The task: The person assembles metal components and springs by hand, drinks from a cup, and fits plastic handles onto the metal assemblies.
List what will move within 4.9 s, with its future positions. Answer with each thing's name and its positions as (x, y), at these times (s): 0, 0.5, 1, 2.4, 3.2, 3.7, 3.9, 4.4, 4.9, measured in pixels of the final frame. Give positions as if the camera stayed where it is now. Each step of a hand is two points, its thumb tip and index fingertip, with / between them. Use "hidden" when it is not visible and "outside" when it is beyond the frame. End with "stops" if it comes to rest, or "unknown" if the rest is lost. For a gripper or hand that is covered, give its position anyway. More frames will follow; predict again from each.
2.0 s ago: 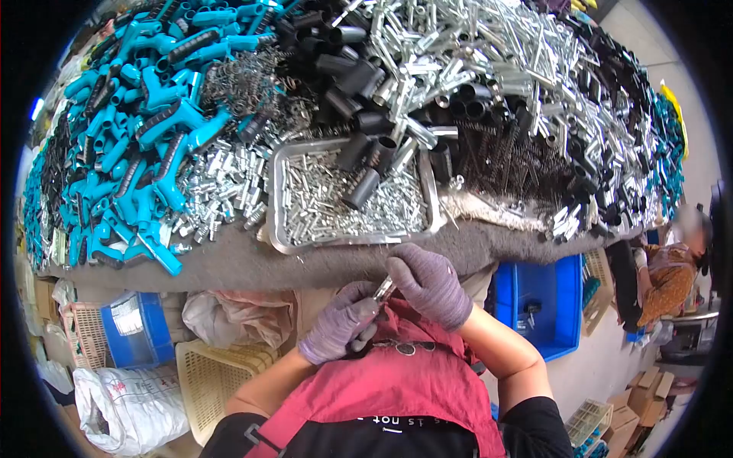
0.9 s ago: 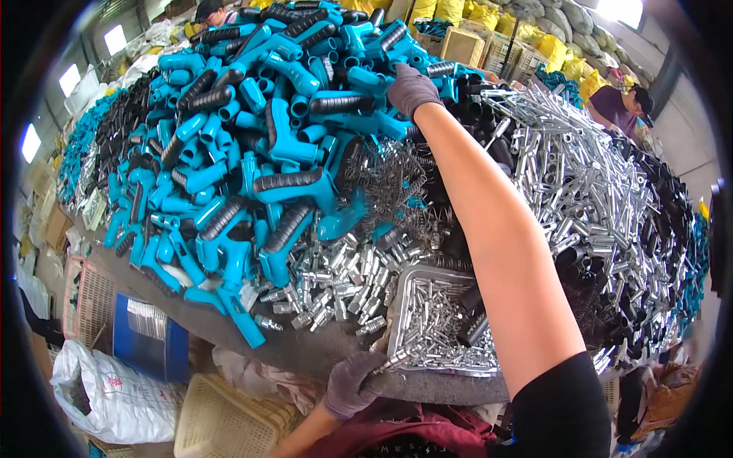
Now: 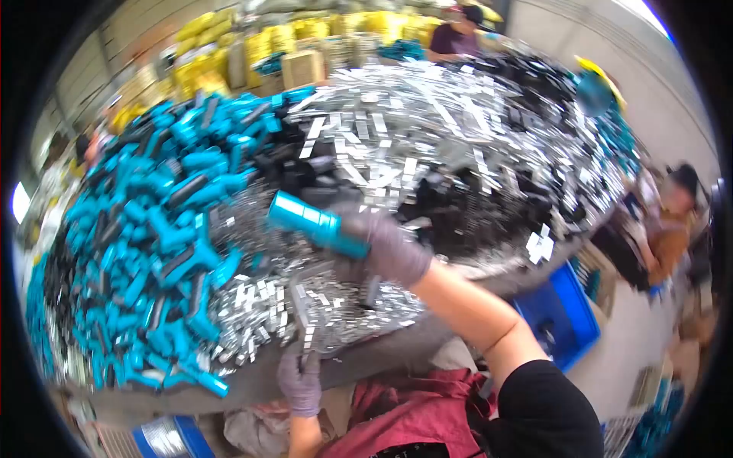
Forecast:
silver metal tube assembly: (309, 335) (343, 350) (430, 391) hidden hidden hidden hidden hidden (327, 313)
teal plastic handle: (318, 224) (443, 331) (457, 356) (341, 365) (374, 371) (388, 384) (402, 390) (402, 393) (349, 301)
left hand: (316, 353)/(301, 344) (356, 374)/(349, 361) (434, 374)/(432, 380) (344, 381)/(346, 367) (381, 390)/(369, 369) (389, 404)/(373, 373) (407, 408)/(403, 384) (410, 404)/(400, 381) (327, 405)/(312, 393)
right hand: (344, 225)/(324, 219) (448, 333)/(444, 300) (465, 321)/(471, 322) (345, 367)/(343, 358) (379, 372)/(374, 364) (397, 384)/(382, 371) (400, 398)/(386, 384) (381, 392)/(388, 381) (359, 296)/(350, 275)

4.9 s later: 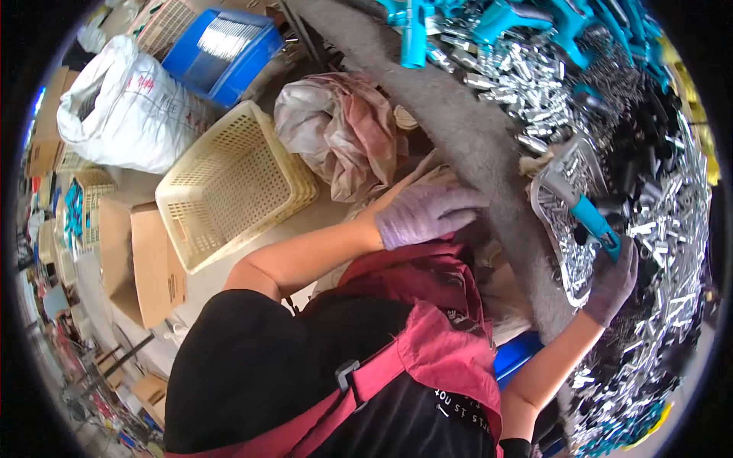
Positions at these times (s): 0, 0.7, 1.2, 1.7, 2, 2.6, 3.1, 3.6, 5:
silver metal tube assembly: (558, 187) (596, 135) stops
teal plastic handle: (596, 224) (593, 191) stops
white lidded cup: (405, 117) (410, 152) (413, 176) (542, 375) (552, 433) (541, 444) outside outside outside
left hand: (473, 223)/(476, 195) (474, 155)/(485, 138) (374, 183)/(373, 118) (502, 429)/(566, 369) (506, 453)/(571, 431) (586, 449)/(597, 423) (575, 298)/(571, 282) (559, 269)/(553, 264) (555, 268)/(553, 263)
right hand: (610, 242)/(628, 230) (486, 298)/(496, 289) (449, 252)/(473, 222) (503, 402)/(581, 343) (502, 444)/(570, 396) outside/(571, 415) outside outside outside/(593, 446)

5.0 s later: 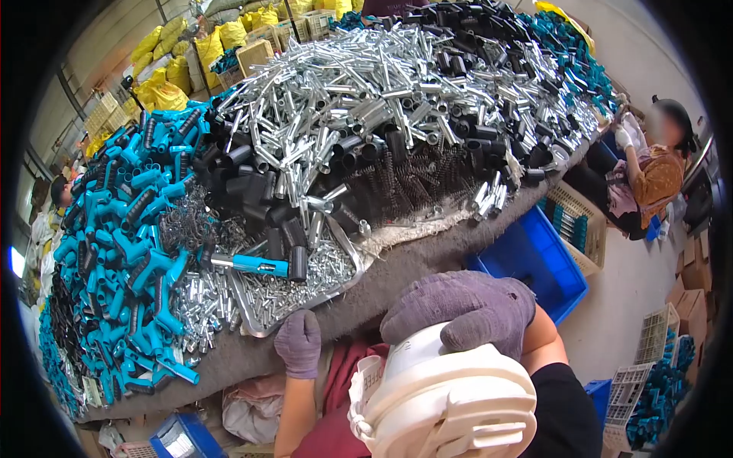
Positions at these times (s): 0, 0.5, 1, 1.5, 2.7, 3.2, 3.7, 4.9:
right hand: (458, 387)/(403, 335) (481, 397)/(424, 343) (472, 392)/(418, 340) (471, 392)/(406, 341) (459, 389)/(394, 336) (463, 388)/(396, 339) (459, 384)/(397, 338) (466, 392)/(404, 341)

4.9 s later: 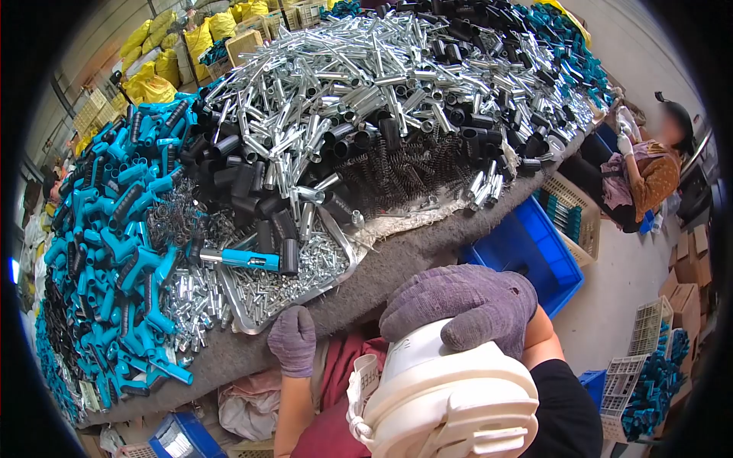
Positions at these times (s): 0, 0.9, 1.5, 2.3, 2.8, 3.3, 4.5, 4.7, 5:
white lidded cup: (444, 395) (446, 403) (363, 313) (353, 341) (359, 340) (409, 329) (558, 382) (551, 386) (491, 392)
left hand: (302, 310)/(301, 311) (302, 311)/(300, 312) (304, 312)/(305, 317) (317, 362)/(337, 307) (329, 293)/(330, 269) (300, 298)/(294, 283) (322, 308)/(323, 301) (323, 308)/(322, 303) (319, 319)/(318, 301)
right hand: (472, 393)/(408, 345) (476, 402)/(418, 348) (388, 359)/(359, 268) (373, 377)/(336, 310) (391, 394)/(348, 328) (445, 387)/(388, 283) (564, 392)/(577, 327) (558, 399)/(571, 328) (496, 405)/(454, 336)

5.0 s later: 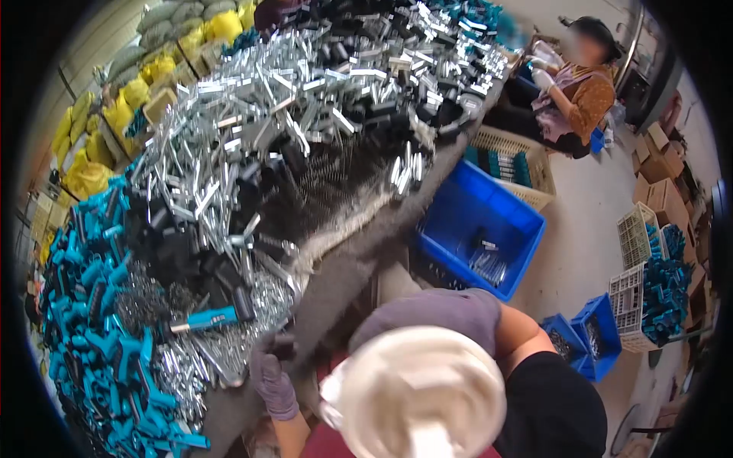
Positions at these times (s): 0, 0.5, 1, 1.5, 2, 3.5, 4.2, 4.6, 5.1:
white lidded cup: (418, 395) (356, 374) (348, 370) (296, 421) hidden hidden hidden hidden hidden
left hand: (278, 354)/(275, 337) (357, 422)/(316, 369) (356, 417)/(330, 392) (304, 412)/(279, 387) (246, 367)/(226, 345) (252, 297)/(243, 290) (257, 324)/(247, 320) (309, 427)/(306, 422) (201, 340)/(186, 320)
right hand: (435, 404)/(355, 350) (400, 406)/(320, 360) (398, 401)/(319, 348) (340, 446)/(270, 406) (287, 366)/(266, 354) (286, 364)/(270, 351) (281, 359)/(272, 351) (285, 358)/(273, 353) (294, 340)/(284, 333)

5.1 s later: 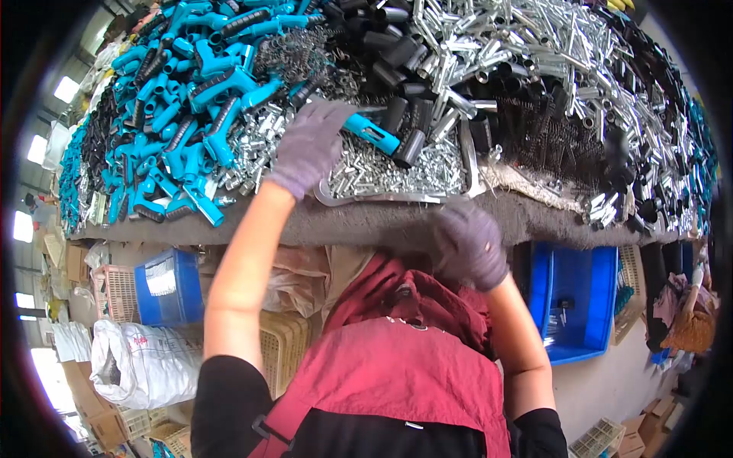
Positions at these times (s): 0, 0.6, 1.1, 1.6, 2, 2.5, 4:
silver metal tube assembly: hidden hidden (377, 215) (399, 248) hidden hidden hidden
teal plastic handle: (369, 132) (370, 110) (393, 143) (414, 165) (445, 200) (438, 208) (404, 164)
left hand: (339, 136)/(348, 106) (359, 140)/(355, 100) (393, 153)/(398, 153) (435, 203)/(424, 181) (460, 232)/(447, 204) (451, 250)/(432, 184) (394, 202)/(393, 168)
right hand: (437, 226)/(437, 211) (420, 161)/(427, 158) (428, 164)/(431, 157) (434, 203)/(433, 193) (460, 227)/(462, 203) (445, 236)/(453, 204) (417, 184)/(420, 174)

